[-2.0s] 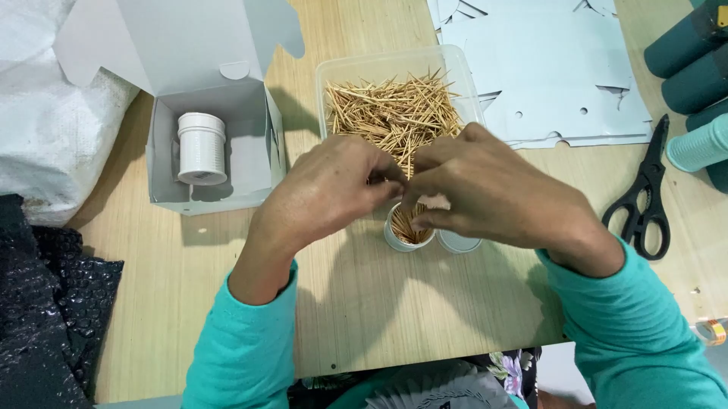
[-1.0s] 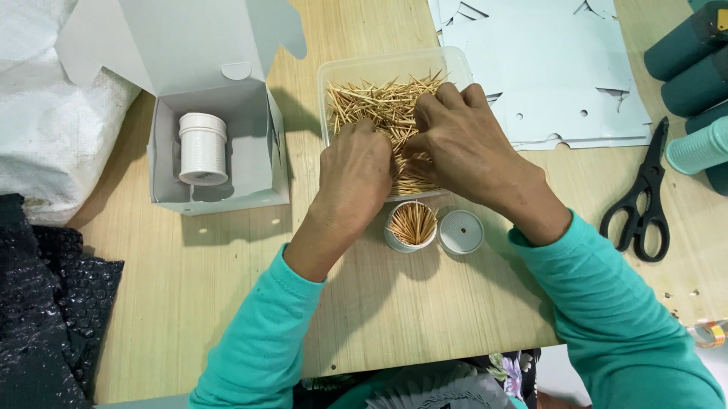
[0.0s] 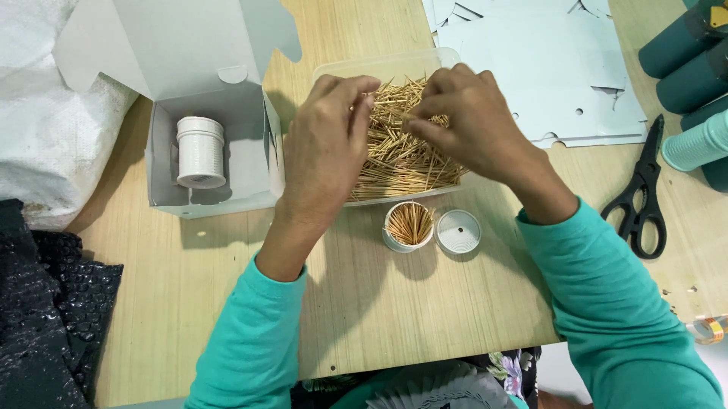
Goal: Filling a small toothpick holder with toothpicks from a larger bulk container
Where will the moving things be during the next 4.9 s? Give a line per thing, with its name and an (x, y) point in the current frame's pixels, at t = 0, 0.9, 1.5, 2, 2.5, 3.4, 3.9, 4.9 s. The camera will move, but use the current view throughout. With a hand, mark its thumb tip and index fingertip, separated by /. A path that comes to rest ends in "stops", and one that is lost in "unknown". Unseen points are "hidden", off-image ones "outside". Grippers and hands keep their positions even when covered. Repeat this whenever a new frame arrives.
small bunch of toothpicks: hidden (422, 78) (416, 79) (419, 110) (419, 139) hidden hidden hidden
left hand: (367, 101)/(374, 82) (419, 118)/(424, 97) (412, 104)/(419, 103) (424, 116)/(428, 121) (423, 141)/(421, 157) (380, 156)/(386, 157) (394, 156)/(390, 148) (430, 137)/(438, 154)
right hand: (404, 127)/(411, 120) (415, 95)/(407, 93) (424, 75)/(413, 87) (429, 73)/(420, 49) (421, 123)/(412, 94) (424, 140)/(430, 131) (424, 130)/(426, 124) (419, 115)/(413, 105)

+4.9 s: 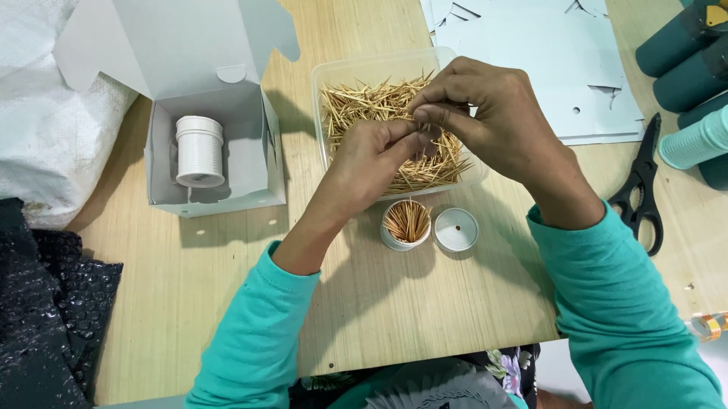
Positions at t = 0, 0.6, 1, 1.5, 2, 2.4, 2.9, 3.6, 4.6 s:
small bunch of toothpicks: (422, 125) (416, 99) (419, 102) (410, 108) (414, 130) (411, 211) hidden hidden hidden
small bunch of toothpicks: hidden hidden hidden hidden hidden hidden hidden (403, 125) (425, 92)
left hand: (428, 136)/(436, 152) (418, 117)/(422, 101) (421, 119)/(426, 104) (412, 110)/(420, 99) (423, 136)/(427, 149) (412, 212)/(381, 223) (394, 148)/(395, 140) (389, 132)/(397, 128) (421, 123)/(419, 123)
right hand: (417, 114)/(411, 104) (428, 79)/(435, 64) (418, 87)/(425, 57) (418, 83)/(420, 45) (409, 127)/(407, 113) (414, 205)/(406, 192) (418, 129)/(420, 116) (409, 130)/(412, 117) (425, 78)/(420, 80)

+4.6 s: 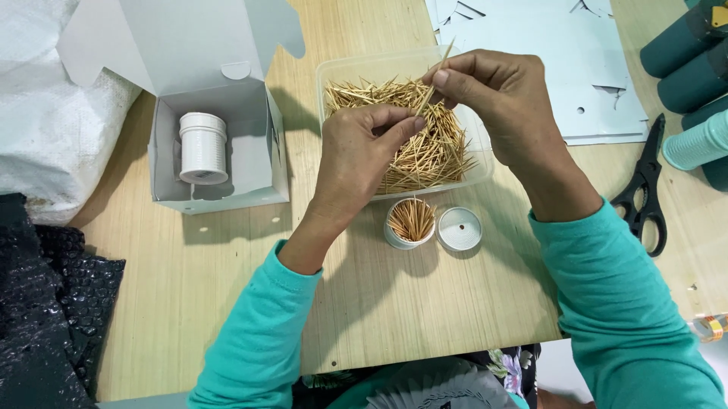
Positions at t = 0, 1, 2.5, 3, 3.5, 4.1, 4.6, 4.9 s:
small bunch of toothpicks: (431, 90) (423, 118) hidden hidden hidden hidden hidden hidden
small bunch of toothpicks: hidden hidden hidden hidden hidden (408, 94) (401, 97) (408, 115)
left hand: (426, 122)/(424, 122) (425, 130)/(421, 146) (393, 164)/(391, 151) (370, 163)/(387, 146) (373, 105)/(373, 80) (412, 106)/(413, 125) (407, 103)/(407, 106) (413, 118)/(401, 142)
right hand: (431, 75)/(426, 78) (420, 102)/(422, 97) (427, 169)/(398, 145) (421, 176)/(424, 161) (434, 110)/(440, 98) (415, 115)/(413, 109) (419, 99)/(411, 76) (436, 98)/(392, 74)

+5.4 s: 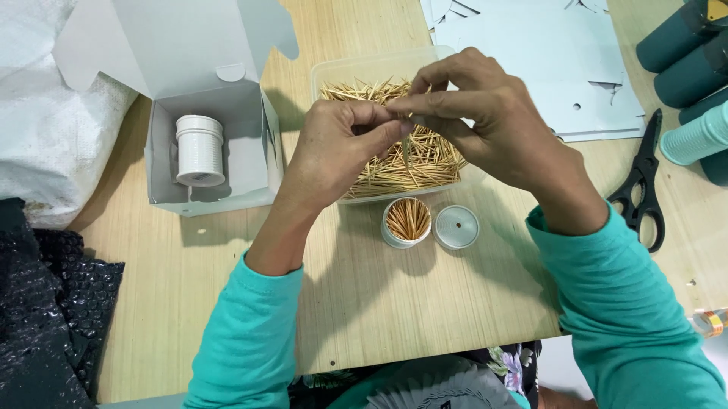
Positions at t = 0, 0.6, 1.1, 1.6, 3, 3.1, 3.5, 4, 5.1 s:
small bunch of toothpicks: (406, 136) (411, 208) hidden hidden hidden hidden hidden hidden hidden
small bunch of toothpicks: hidden hidden hidden (401, 136) (404, 89) (406, 91) (415, 99) (419, 101) (416, 192)
left hand: (408, 124)/(396, 146) (414, 204)/(398, 219) (392, 151)/(395, 138) (395, 144)/(403, 127) (410, 107)/(415, 110) (412, 109)/(411, 129) (418, 118)/(422, 134) (419, 118)/(420, 138) (421, 199)/(418, 209)
right hand: (415, 116)/(391, 103) (418, 198)/(418, 190) (431, 149)/(426, 140) (406, 147)/(421, 139) (428, 76)/(419, 58) (424, 81)/(416, 62) (419, 86)/(413, 61) (426, 78)/(434, 71) (421, 185)/(415, 170)

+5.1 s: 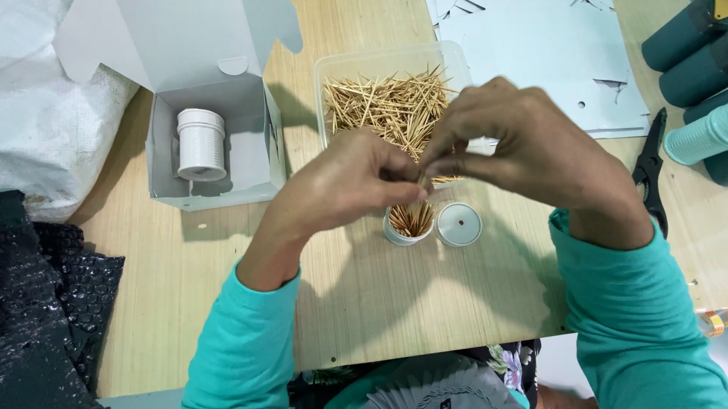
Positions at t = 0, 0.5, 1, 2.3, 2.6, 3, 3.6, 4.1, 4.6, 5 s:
small bunch of toothpicks: hidden hidden hidden (425, 101) (427, 93) (418, 91) (412, 96) (409, 92) (420, 100) (414, 114)
left hand: (427, 196)/(423, 206) (386, 182)/(396, 201) (382, 150)/(400, 125) (426, 126)/(432, 137) (429, 122)/(429, 122) (420, 113)/(421, 109) (409, 102)/(412, 100) (411, 105)/(419, 104) (422, 119)/(430, 102) (414, 133)/(427, 120)
right hand: (428, 181)/(422, 166) (420, 225)/(424, 210) (412, 171)/(396, 123) (423, 112)/(419, 112) (425, 105)/(418, 108) (420, 104)/(414, 101) (416, 121)/(408, 49) (408, 122)/(401, 53) (421, 104)/(421, 86) (419, 116)/(418, 107)

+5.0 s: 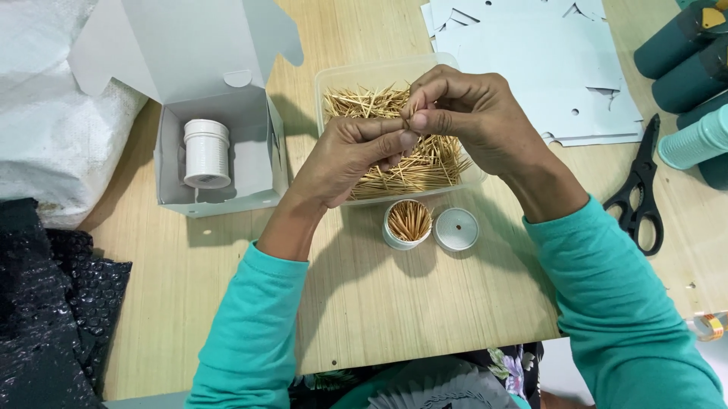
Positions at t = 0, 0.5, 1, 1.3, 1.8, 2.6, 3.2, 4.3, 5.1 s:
small bunch of toothpicks: (408, 120) (409, 130) (408, 200) hidden hidden hidden hidden hidden hidden
left hand: (409, 138)/(421, 126) (414, 135)/(398, 161) (413, 202)/(378, 226) (386, 221)/(393, 195) (419, 248)/(396, 202) (423, 249)/(394, 207) (367, 183)/(365, 201) (355, 96)/(365, 77) (402, 109)/(411, 103)
right hand: (413, 122)/(412, 114) (408, 116)/(398, 86) (412, 202)/(400, 188) (421, 219)/(401, 197) (410, 261)/(414, 199) (416, 279)/(400, 222) (423, 155)/(421, 149) (401, 91)/(399, 104) (395, 98)/(378, 83)

